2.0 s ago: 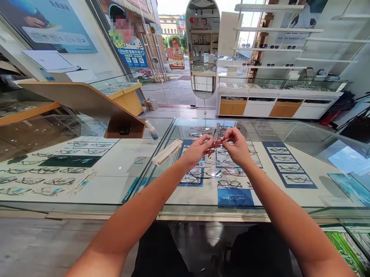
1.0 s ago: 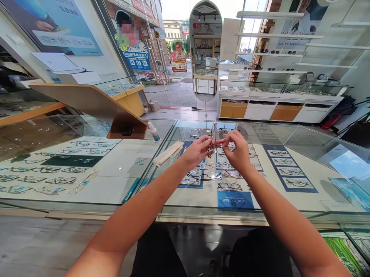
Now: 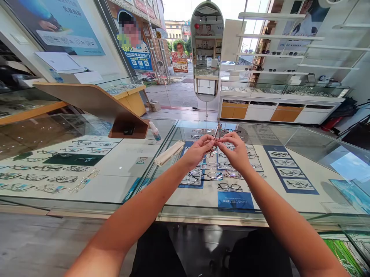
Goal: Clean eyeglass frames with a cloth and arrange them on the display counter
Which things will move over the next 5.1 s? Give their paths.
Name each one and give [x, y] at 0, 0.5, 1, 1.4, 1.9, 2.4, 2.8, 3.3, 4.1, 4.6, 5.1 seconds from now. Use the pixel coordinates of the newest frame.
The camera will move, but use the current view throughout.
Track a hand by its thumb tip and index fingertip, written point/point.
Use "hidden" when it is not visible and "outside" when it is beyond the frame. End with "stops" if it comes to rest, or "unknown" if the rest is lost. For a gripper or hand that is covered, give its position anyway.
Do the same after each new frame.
thin metal-framed eyeglasses: [216, 140] [216, 141] [216, 141] [216, 141] [216, 140] [214, 137] [213, 137] [209, 138] [217, 140] [207, 138] [207, 138]
left hand: [216, 141]/[213, 143] [216, 142]/[213, 144] [216, 141]/[213, 144] [216, 141]/[213, 144] [215, 141]/[213, 143] [209, 140]/[206, 142] [202, 144]/[201, 145] [207, 140]/[206, 142] [217, 146]/[213, 148] [208, 139]/[205, 141] [208, 141]/[204, 142]
right hand: [217, 143]/[217, 144] [218, 144]/[220, 147] [218, 144]/[220, 146] [218, 144]/[219, 146] [217, 143]/[218, 145] [225, 143]/[225, 146] [232, 141]/[231, 146] [223, 140]/[222, 140] [220, 141]/[223, 133] [228, 147]/[226, 135] [227, 139]/[229, 136]

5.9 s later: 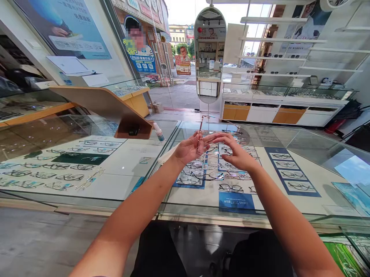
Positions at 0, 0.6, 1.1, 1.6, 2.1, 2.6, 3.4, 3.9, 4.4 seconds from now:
thin metal-framed eyeglasses: [201, 137] [214, 140] [219, 140] [220, 137] [218, 137] [227, 133] [221, 139] [216, 145] [212, 148]
small spray bottle: [159, 132] [159, 132] [159, 132] [159, 132] [159, 132] [156, 130] [194, 138] [201, 141] [202, 141]
right hand: [224, 157]/[213, 144] [212, 151]/[211, 144] [216, 148]/[217, 146] [217, 146]/[215, 142] [216, 149]/[212, 147] [222, 142]/[219, 141] [221, 141]/[217, 143] [218, 143]/[212, 147] [215, 146]/[209, 151]

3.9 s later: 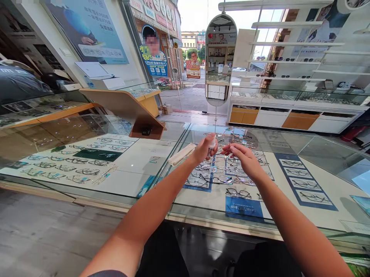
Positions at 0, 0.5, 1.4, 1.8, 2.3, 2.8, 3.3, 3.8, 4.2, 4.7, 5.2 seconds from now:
thin metal-framed eyeglasses: [227, 148] [223, 151] [236, 140] [237, 138] [237, 139] [237, 138] [237, 137] [238, 137] [231, 146] [227, 151] [226, 151]
small spray bottle: [212, 143] [213, 144] [176, 133] [167, 131] stops
beige cleaning cloth: [182, 154] [182, 154] [182, 154] [182, 154] [182, 154] [188, 150] [192, 148] [191, 147] [219, 143] [233, 140] [233, 141]
right hand: [229, 147]/[223, 150] [226, 150]/[219, 154] [240, 138]/[232, 141] [240, 139]/[233, 141] [239, 140]/[232, 142] [239, 139]/[232, 142] [238, 139]/[231, 142] [238, 140]/[231, 142] [235, 142]/[227, 145] [230, 146]/[222, 149] [228, 148]/[221, 153]

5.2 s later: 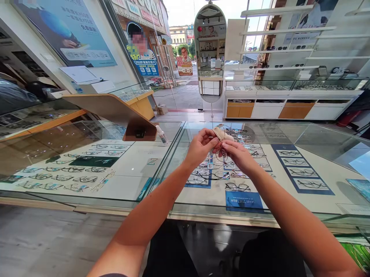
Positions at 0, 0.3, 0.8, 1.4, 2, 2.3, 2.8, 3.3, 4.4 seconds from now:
thin metal-framed eyeglasses: [220, 147] [220, 146] [220, 147] [219, 146] [218, 148] [218, 147] [217, 148] [219, 145] [227, 134]
beige cleaning cloth: [221, 136] [222, 135] [220, 136] [220, 137] [218, 138] [217, 137] [214, 142] [215, 144] [214, 149]
left hand: [220, 138]/[214, 138] [220, 138]/[214, 138] [220, 139]/[218, 136] [220, 138]/[219, 140] [223, 144]/[220, 141] [223, 144]/[222, 140] [219, 137]/[218, 143] [217, 136]/[218, 140] [211, 131]/[216, 136]
right hand: [221, 144]/[215, 149] [221, 144]/[215, 150] [221, 145]/[215, 150] [221, 145]/[214, 150] [220, 147]/[215, 154] [219, 148]/[215, 155] [218, 150]/[214, 157] [221, 146]/[214, 152] [231, 135]/[223, 138]

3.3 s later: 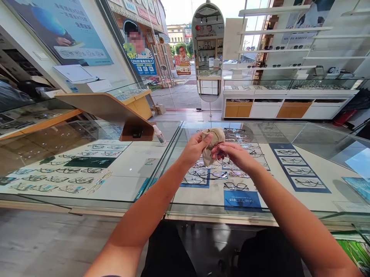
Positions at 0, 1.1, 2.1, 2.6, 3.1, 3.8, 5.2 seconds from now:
thin metal-framed eyeglasses: [217, 145] [225, 133] stops
beige cleaning cloth: [212, 144] [212, 149] [219, 153] [220, 153] [219, 152] stops
left hand: [214, 136]/[215, 139] [209, 130]/[214, 136] [225, 148]/[226, 150] [228, 152]/[228, 143] [227, 148]/[227, 141] [221, 139]/[221, 145] [224, 140]/[224, 146]
right hand: [219, 146]/[212, 152] [229, 135]/[221, 137] [227, 135]/[218, 137] [226, 136]/[217, 138] [224, 138]/[216, 139] [222, 141]/[213, 137] [223, 140]/[221, 142]

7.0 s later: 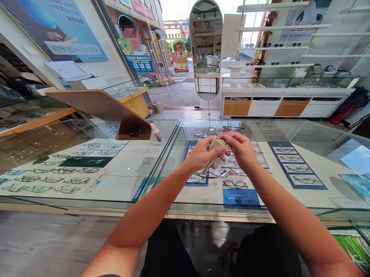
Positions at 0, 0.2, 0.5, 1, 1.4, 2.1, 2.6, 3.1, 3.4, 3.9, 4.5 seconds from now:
thin metal-framed eyeglasses: [221, 135] [221, 135] [222, 135] [235, 128] [231, 129] [224, 138] [220, 138] [219, 131] [215, 127] stops
beige cleaning cloth: [216, 152] [213, 152] [216, 155] [200, 146] [182, 143] [166, 157] stops
left hand: [229, 147]/[226, 144] [224, 139]/[223, 143] [221, 136]/[224, 146] [201, 123]/[201, 131] [187, 124]/[185, 132] [221, 148]/[214, 123] [222, 148]/[215, 131] [218, 143]/[207, 127] [211, 133]/[197, 122] stops
right hand: [224, 137]/[221, 140] [222, 139]/[219, 141] [224, 138]/[222, 140] [238, 128]/[237, 130] [236, 129]/[236, 132] [229, 138]/[228, 143] [229, 140]/[228, 146] [237, 136]/[235, 131] [227, 138]/[236, 123] [228, 135]/[233, 125] [230, 133]/[235, 124]

